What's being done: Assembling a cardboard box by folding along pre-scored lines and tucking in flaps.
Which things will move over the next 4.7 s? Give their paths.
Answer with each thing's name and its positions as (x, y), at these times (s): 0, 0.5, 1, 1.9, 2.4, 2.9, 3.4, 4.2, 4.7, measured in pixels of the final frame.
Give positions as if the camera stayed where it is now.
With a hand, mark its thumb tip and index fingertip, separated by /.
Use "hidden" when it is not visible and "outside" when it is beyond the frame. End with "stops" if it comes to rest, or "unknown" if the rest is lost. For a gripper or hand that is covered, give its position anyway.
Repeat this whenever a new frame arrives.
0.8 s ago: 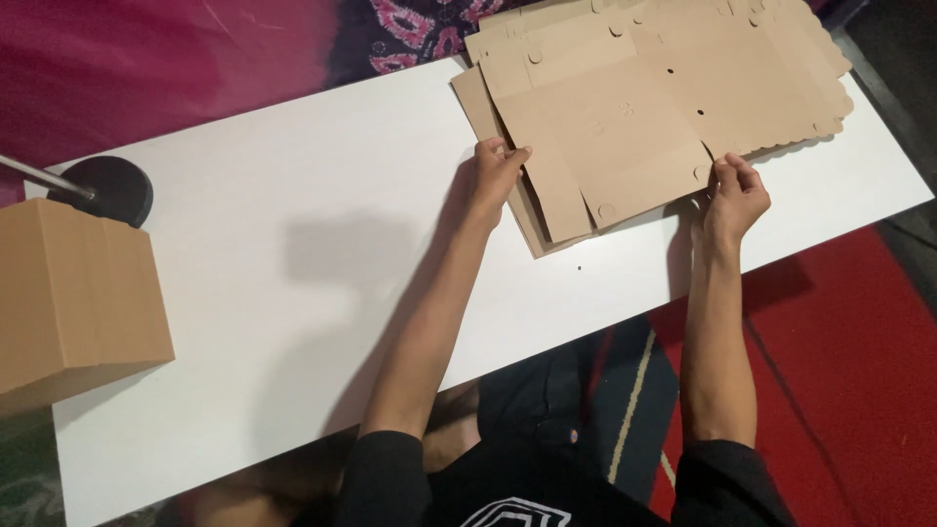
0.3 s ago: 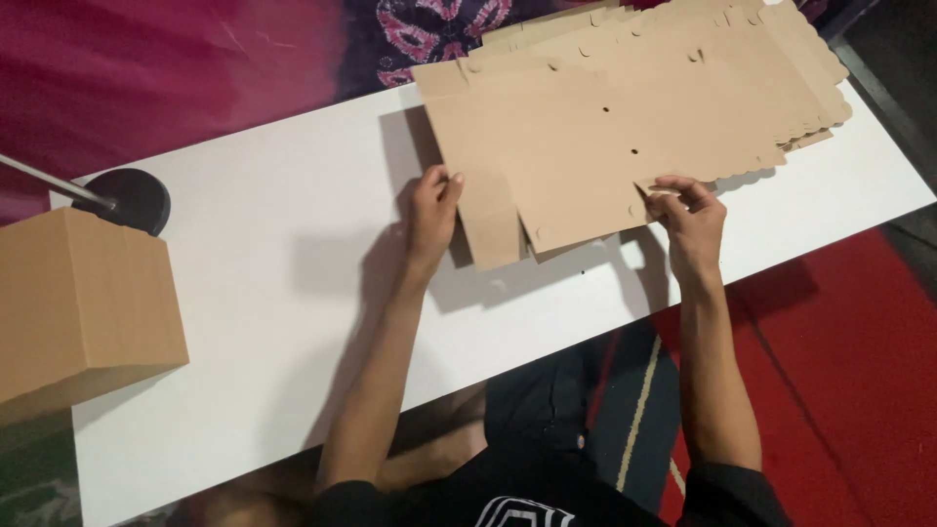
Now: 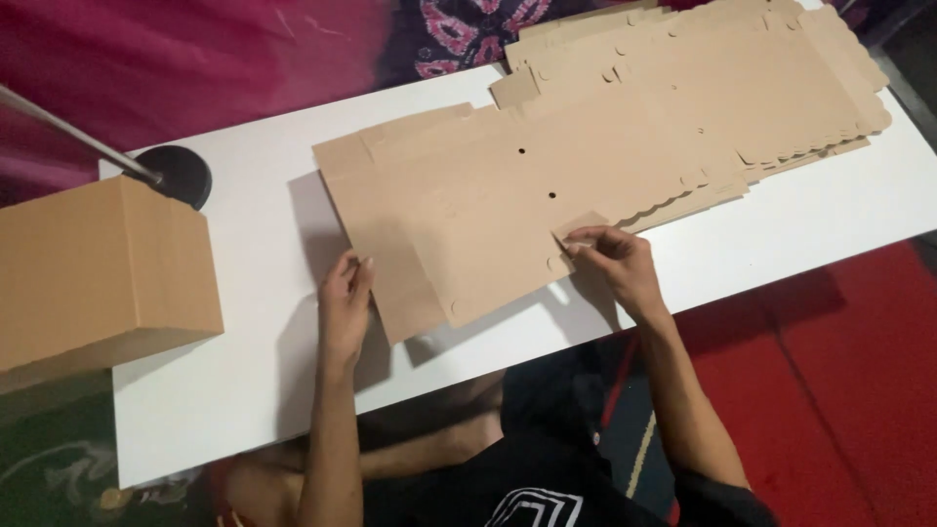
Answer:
flat die-cut cardboard box blank: (530, 176) (484, 216) (476, 232) (484, 227) (492, 234) (495, 235) (490, 237) (489, 236) (481, 236)
left hand: (372, 261)/(365, 249) (342, 309)/(344, 301) (313, 351)/(321, 314) (371, 345)/(339, 331) (365, 368)/(359, 341) (364, 374)/(355, 335) (349, 376)/(352, 340) (363, 369)/(356, 336) (347, 379)/(348, 345)
right hand: (570, 252)/(569, 234) (543, 299)/(527, 277) (532, 299)/(526, 297) (398, 338)/(388, 316) (393, 360)/(377, 319) (369, 373)/(358, 330) (409, 351)/(418, 320) (378, 366)/(383, 335) (398, 356)/(404, 332)

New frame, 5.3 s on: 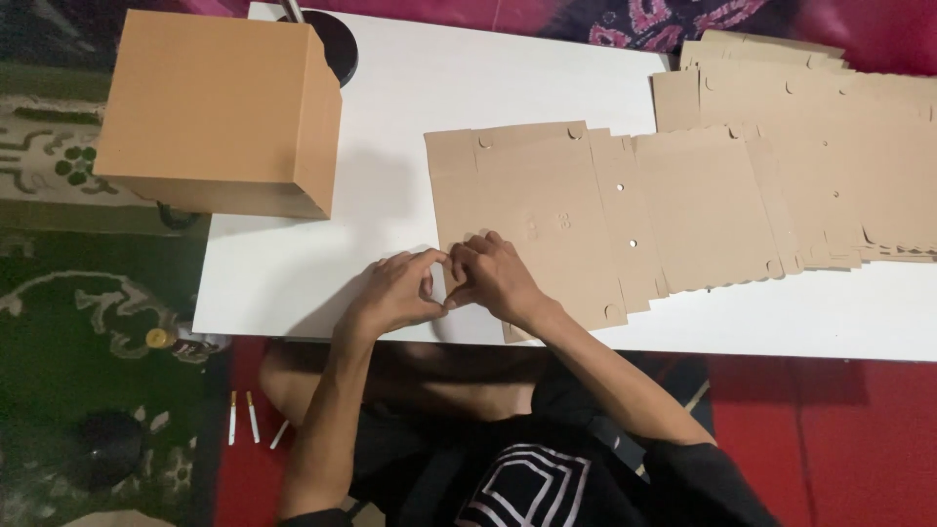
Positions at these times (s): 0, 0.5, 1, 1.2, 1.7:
left hand: (439, 313)/(446, 273) (455, 300)/(463, 268) (449, 295)/(458, 263) stops
right hand: (447, 307)/(458, 279) (496, 299)/(522, 260) (473, 301)/(496, 269) (463, 294)/(485, 262) (498, 294)/(513, 270)

